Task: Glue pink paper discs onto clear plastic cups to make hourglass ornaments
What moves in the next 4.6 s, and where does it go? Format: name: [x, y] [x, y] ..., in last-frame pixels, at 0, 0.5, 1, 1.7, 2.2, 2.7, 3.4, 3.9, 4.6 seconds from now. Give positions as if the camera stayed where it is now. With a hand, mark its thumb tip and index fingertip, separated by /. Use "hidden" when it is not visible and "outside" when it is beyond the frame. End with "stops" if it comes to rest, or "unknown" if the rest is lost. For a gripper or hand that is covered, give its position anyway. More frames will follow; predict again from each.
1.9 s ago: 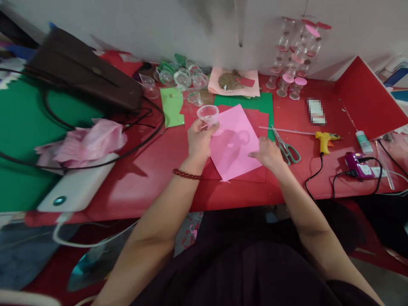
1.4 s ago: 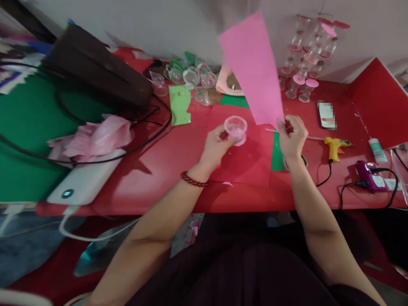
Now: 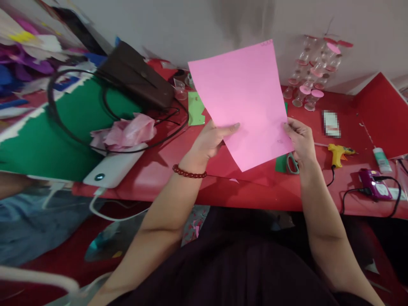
large pink paper sheet: [244, 103] [230, 96] [196, 95] [206, 125] [204, 129] [208, 126] [202, 130] [223, 138] [224, 139]
green-handled scissors: [292, 162] [293, 154] [306, 178] [263, 194] [261, 194] [265, 196] [260, 195] [274, 189] [275, 190]
left hand: [242, 124]/[234, 116] [237, 119]/[236, 120] [231, 127]/[230, 132] [246, 151]/[246, 168] [244, 156]/[239, 166] [244, 156]/[244, 169] [244, 157]/[242, 171] [256, 167]/[250, 183] [256, 169]/[251, 183]
right hand: [283, 121]/[277, 120] [295, 162]/[297, 152] [296, 186]/[298, 165] [254, 198]/[250, 185] [253, 198]/[249, 183] [258, 200]/[253, 185] [245, 198]/[249, 187] [265, 187]/[268, 187] [265, 189]/[273, 184]

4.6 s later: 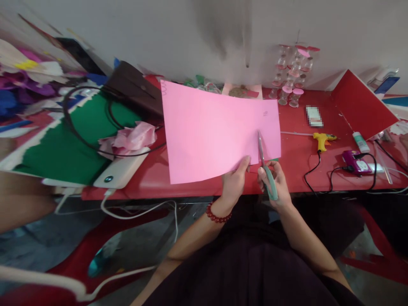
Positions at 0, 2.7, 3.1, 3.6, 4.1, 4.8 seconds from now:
large pink paper sheet: [219, 132] [198, 139] stops
green-handled scissors: [265, 168] [288, 162] [293, 165] [294, 164] [278, 176] [271, 172]
pink paper strip: hidden [277, 159] [277, 159] [293, 148] [226, 136] [248, 147]
left hand: [249, 155]/[246, 170] [191, 157]/[181, 164] [268, 168]/[269, 159] [274, 161]/[278, 162] [213, 139]/[213, 133] [235, 143]/[237, 140]
right hand: [257, 168]/[266, 168] [289, 152]/[279, 157] [289, 157]/[287, 163] [289, 159]/[287, 165] [272, 176]/[268, 174] [264, 173]/[261, 173]

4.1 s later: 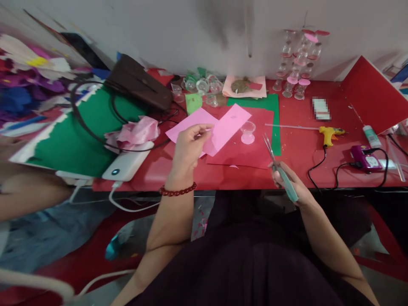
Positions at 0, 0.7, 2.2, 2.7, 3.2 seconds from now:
green-handled scissors: [280, 171] [272, 167] [276, 174] [286, 148] [283, 148]
pink paper strip: [226, 129] [249, 141] [250, 163] [208, 143] [208, 141]
left hand: [214, 132]/[215, 126] [236, 137]/[238, 134] [244, 157]/[249, 156] [209, 129]/[204, 120] [247, 148]/[244, 128]
right hand: [273, 171]/[270, 169] [265, 168]/[262, 168] [265, 175]/[277, 184] [289, 151]/[291, 148] [268, 163]/[267, 150]

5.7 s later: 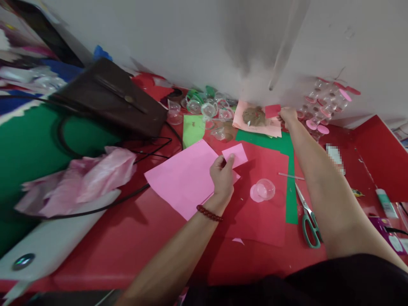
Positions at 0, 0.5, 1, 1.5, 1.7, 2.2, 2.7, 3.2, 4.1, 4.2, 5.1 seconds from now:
small pink paper square: [235, 155] [235, 156] [236, 156] [236, 156] [236, 155] [236, 155] [236, 155] [237, 155] [236, 154] [236, 155] [270, 188]
small red paper scoop: [272, 110] [266, 120] [265, 119] [268, 117] [271, 120] [279, 146] [279, 179] [272, 182] [275, 134] [270, 133] [273, 137]
left hand: [235, 154]/[223, 169] [235, 154]/[224, 170] [235, 154]/[224, 169] [236, 154]/[226, 169] [235, 154]/[227, 168] [235, 153]/[225, 167] [235, 153]/[225, 167] [234, 154]/[225, 168] [235, 153]/[227, 166] [236, 151]/[228, 166] [257, 196]/[278, 196]
right hand: [274, 108]/[274, 112] [264, 119]/[268, 117] [265, 122]/[266, 116] [267, 125]/[270, 120] [271, 128]/[274, 122] [283, 151]/[288, 148] [282, 175]/[286, 172] [273, 176]/[279, 174] [280, 140]/[283, 136] [276, 139]/[278, 134] [294, 171]/[288, 170]

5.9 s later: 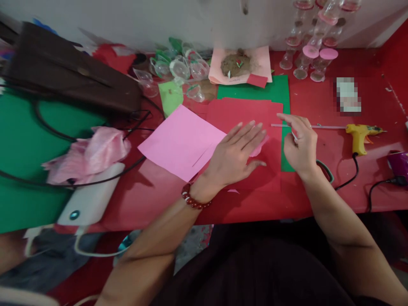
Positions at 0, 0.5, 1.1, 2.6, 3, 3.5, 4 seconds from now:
clear plastic cup hourglass with pink base: [256, 151] [256, 151] [256, 151] [260, 150] [255, 147] [253, 139] [261, 129]
small pink paper square: [258, 142] [257, 139] [250, 136] [259, 128] [255, 125] [254, 122] [257, 141]
left hand: [265, 162]/[268, 134] [260, 156]/[268, 133] [256, 160]/[227, 111] [252, 133]/[251, 131] [249, 131]/[245, 135] [253, 133]/[245, 134] [254, 135]/[250, 135]
right hand: [287, 138]/[270, 115] [286, 138]/[271, 119] [286, 136]/[274, 119] [272, 130]/[267, 131] [271, 133]/[263, 135] [269, 133]/[264, 135] [263, 134]/[267, 138]

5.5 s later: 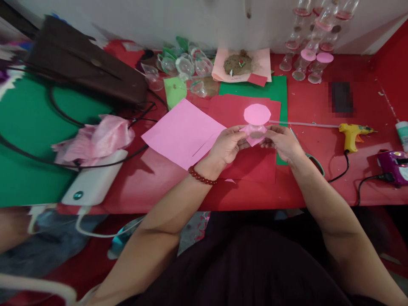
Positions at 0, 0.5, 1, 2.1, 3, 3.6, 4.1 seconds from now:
small pink paper square: [256, 135] [255, 134] [257, 134] [255, 137] [266, 127] [262, 123] [263, 127]
left hand: [250, 135]/[252, 128] [252, 135]/[253, 127] [251, 133]/[252, 126] [253, 132]/[248, 126] [259, 129]/[254, 119] [255, 130]/[253, 119] [249, 122]/[251, 119]
right hand: [257, 131]/[263, 135] [257, 132]/[262, 132] [261, 133]/[262, 132] [258, 129]/[262, 133] [266, 122]/[270, 126] [269, 116]/[269, 125] [268, 123]/[273, 128]

